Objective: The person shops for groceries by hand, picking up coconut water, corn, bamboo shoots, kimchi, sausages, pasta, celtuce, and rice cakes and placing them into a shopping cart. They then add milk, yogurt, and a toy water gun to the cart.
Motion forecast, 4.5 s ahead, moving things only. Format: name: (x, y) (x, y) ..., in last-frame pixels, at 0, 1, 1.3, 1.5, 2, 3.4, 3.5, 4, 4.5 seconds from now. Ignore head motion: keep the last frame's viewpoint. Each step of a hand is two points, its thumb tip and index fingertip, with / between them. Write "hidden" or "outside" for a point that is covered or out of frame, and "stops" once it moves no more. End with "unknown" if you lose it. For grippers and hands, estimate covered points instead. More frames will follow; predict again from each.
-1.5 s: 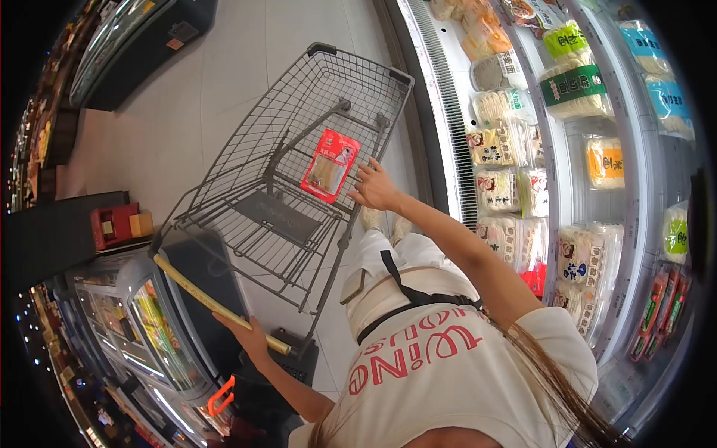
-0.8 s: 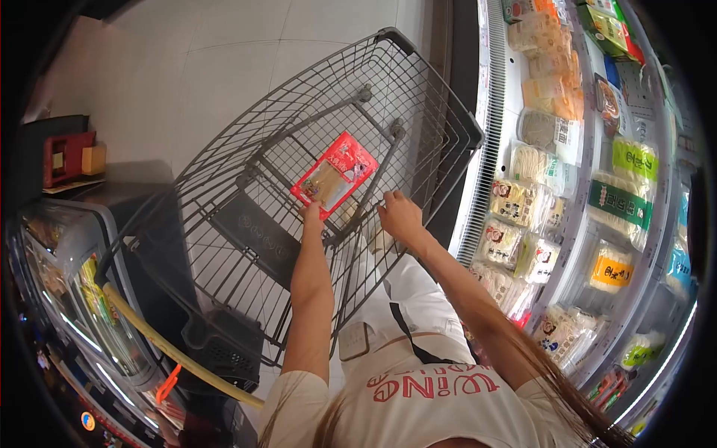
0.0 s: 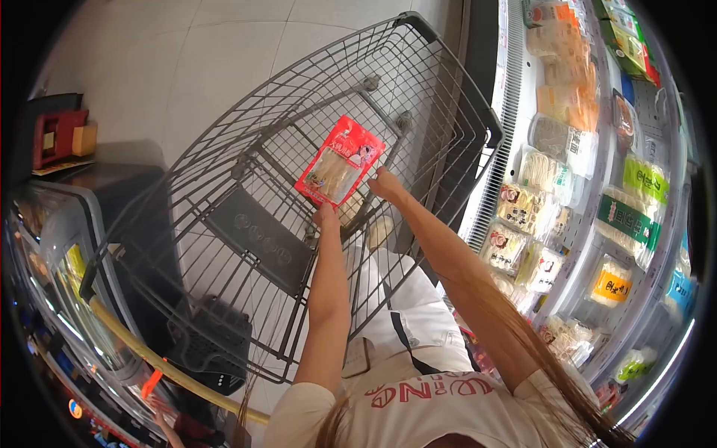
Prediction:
red packet of hot pot noodles: (339, 164) (467, 256) (475, 303) (454, 318) (466, 332) (465, 314) stops
left hand: (327, 203)/(327, 204) (434, 339)/(438, 300) (459, 323)/(471, 302) (452, 323)/(458, 316) (470, 357)/(475, 336) (549, 396)/(557, 385) (564, 410)/(573, 401) (588, 411)/(604, 402) unknown
right hand: (370, 180)/(379, 176) (537, 329)/(533, 306) (529, 380)/(526, 369) (490, 381)/(492, 377) (487, 368)/(488, 365) (552, 416)/(558, 410) (562, 431)/(567, 428) (579, 425)/(581, 428) outside

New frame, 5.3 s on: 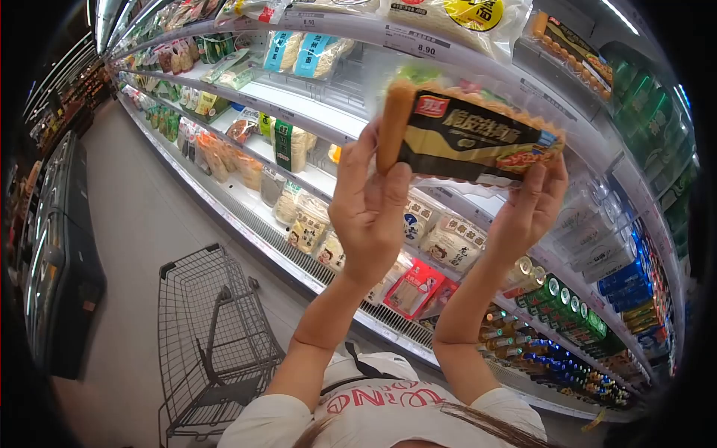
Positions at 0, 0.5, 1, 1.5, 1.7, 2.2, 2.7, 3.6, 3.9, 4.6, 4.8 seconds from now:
grey wire shopping cart with yellow handle: (215, 347) (215, 347) (215, 347) (156, 338) (153, 330) (147, 306) (135, 271) (119, 226) (125, 216) (107, 124) (107, 124)
black and gold pack of sausages: (470, 134) (261, 265) (240, 345) (230, 335) (166, 242) stops
left hand: (402, 168)/(375, 120) (243, 286)/(241, 278) (249, 358)/(246, 357) (239, 337)/(243, 338) (257, 341)/(247, 340) (240, 341)/(234, 335) (214, 310)/(208, 304) (163, 227)/(160, 235) (154, 218)/(155, 225) (176, 26)/(177, 19) (193, 14)/(195, 9)
right hand: (543, 165)/(551, 144) (286, 233)/(288, 226) (228, 326)/(232, 322) (233, 329)/(230, 324) (244, 324)/(237, 317) (233, 320)/(228, 310) (207, 288)/(201, 278) (169, 220)/(169, 219) (160, 194)/(163, 193) (204, 8)/(213, 7) (205, 8)/(212, 10)

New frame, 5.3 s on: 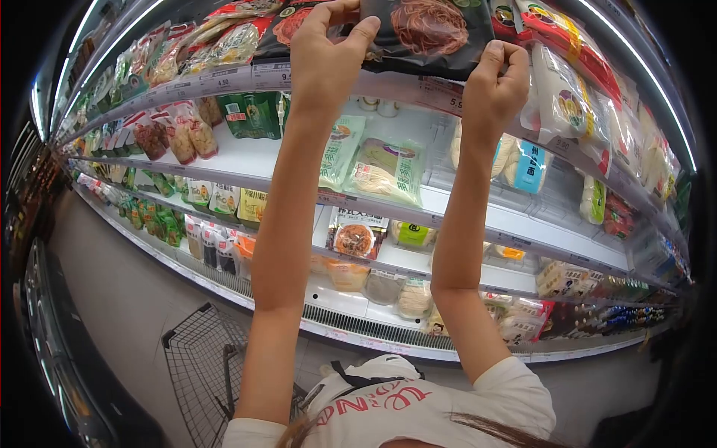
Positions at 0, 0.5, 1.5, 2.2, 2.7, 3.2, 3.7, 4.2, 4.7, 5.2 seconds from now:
grey wire shopping cart with yellow handle: (211, 375) (211, 375) (211, 375) (161, 406) (159, 397) (139, 373) (124, 336) (113, 308) (108, 284) (106, 322)
black packet of fresh pasta: (426, 28) (258, 288) (248, 386) (159, 334) stops
left hand: (373, 18)/(367, 6) (249, 328)/(238, 312) (254, 399)/(256, 409) (275, 392)/(258, 386) (257, 393)/(246, 384) (216, 381)/(204, 370) (178, 351)/(170, 342) (159, 332)/(156, 328) (139, 272)/(130, 262) (108, 124)/(103, 111)
right hand: (495, 44)/(488, 54) (289, 291)/(287, 283) (266, 395)/(266, 394) (243, 376)/(248, 373) (232, 378)/(239, 372) (195, 365)/(201, 359) (162, 336)/(167, 332) (131, 285)/(132, 281) (95, 174)/(100, 165) (104, 104)/(115, 79)

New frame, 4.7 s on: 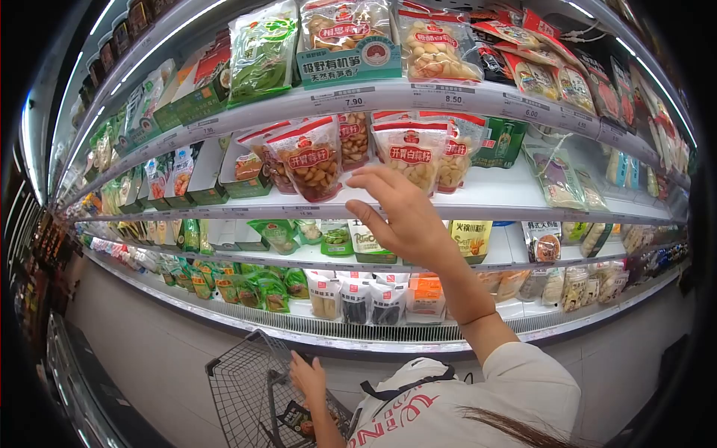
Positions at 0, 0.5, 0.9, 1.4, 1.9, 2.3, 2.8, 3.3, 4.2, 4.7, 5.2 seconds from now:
grey wire shopping cart with yellow handle: (260, 398) (260, 446) (260, 446) (260, 446) (260, 446) (260, 446) (254, 423) (234, 416) (164, 382) (140, 356) (130, 335)
green and clear packet of celtuce: (263, 53) (257, 54) (224, 60) (219, 358) (276, 430) (269, 425) (245, 413) stops
left hand: (317, 362)/(291, 352) (265, 117)/(252, 89) (247, 134)/(223, 115) (252, 376)/(245, 365) (301, 430)/(300, 427) (311, 420)/(311, 419) (335, 417)/(327, 410) (309, 416)/(303, 414) (206, 387)/(207, 388) (174, 365)/(172, 366) (155, 351)/(154, 353)
right hand: (352, 205)/(354, 185) (261, 74)/(299, 34) (240, 53)/(250, 60) (251, 326)/(254, 327) (291, 414)/(290, 413) (306, 417)/(305, 415) (315, 409)/(307, 402) (290, 406)/(282, 399) (198, 379)/(196, 372) (165, 357)/(165, 352) (151, 346)/(151, 341)

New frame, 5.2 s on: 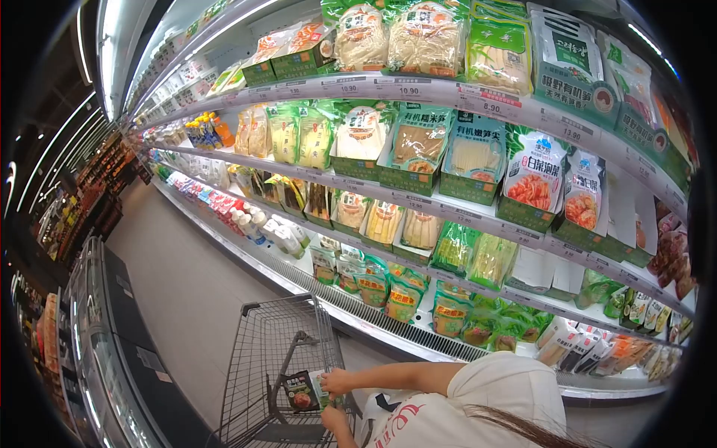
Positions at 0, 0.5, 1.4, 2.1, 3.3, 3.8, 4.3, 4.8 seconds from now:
grey wire shopping cart with yellow handle: (280, 375) (268, 343) (213, 332) (213, 332) (213, 332) (178, 344) (204, 335) (193, 316)
green-edged packet of shredded bamboo shoots: (428, 37) (428, 37) (419, 31) (345, 166) (281, 366) (208, 303) stops
left hand: (339, 407)/(333, 408) (313, 399)/(303, 394) (408, 93)/(385, 62) (307, 215)/(326, 193) (294, 377)/(292, 378) (318, 383)/(306, 385) (298, 371)/(298, 376) (256, 347)/(255, 349)
right hand: (332, 400)/(329, 390) (307, 383)/(305, 375) (434, 45)/(451, 58) (361, 201)/(380, 180) (289, 369)/(289, 368) (297, 371)/(298, 367) (292, 360)/(292, 354) (253, 336)/(253, 332)

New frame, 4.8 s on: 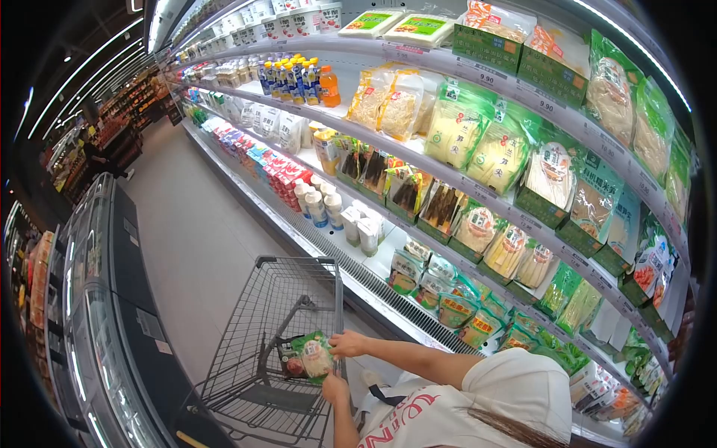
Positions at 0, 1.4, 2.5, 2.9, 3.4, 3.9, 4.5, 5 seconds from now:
grey wire shopping cart with yellow handle: (280, 349) (206, 279) (206, 279) (206, 279) (206, 279) (206, 279) (201, 278) (200, 246)
pack of white rice cakes with green label: (372, 22) (372, 22) (328, 19) (272, 142) (238, 223) (258, 281) (253, 267) (253, 267)
left hand: (338, 373)/(333, 373) (294, 99)/(293, 91) (300, 36)/(296, 29) (246, 158)/(246, 151) (222, 236)/(221, 242) (243, 288)/(243, 290) (249, 269)/(250, 269) (252, 279)/(254, 269)
right hand: (336, 360)/(334, 353) (314, 81)/(321, 67) (334, 33)/(345, 27) (280, 131)/(281, 131) (235, 206)/(237, 209) (253, 279)/(256, 281) (240, 267)/(242, 263) (244, 255)/(246, 251)

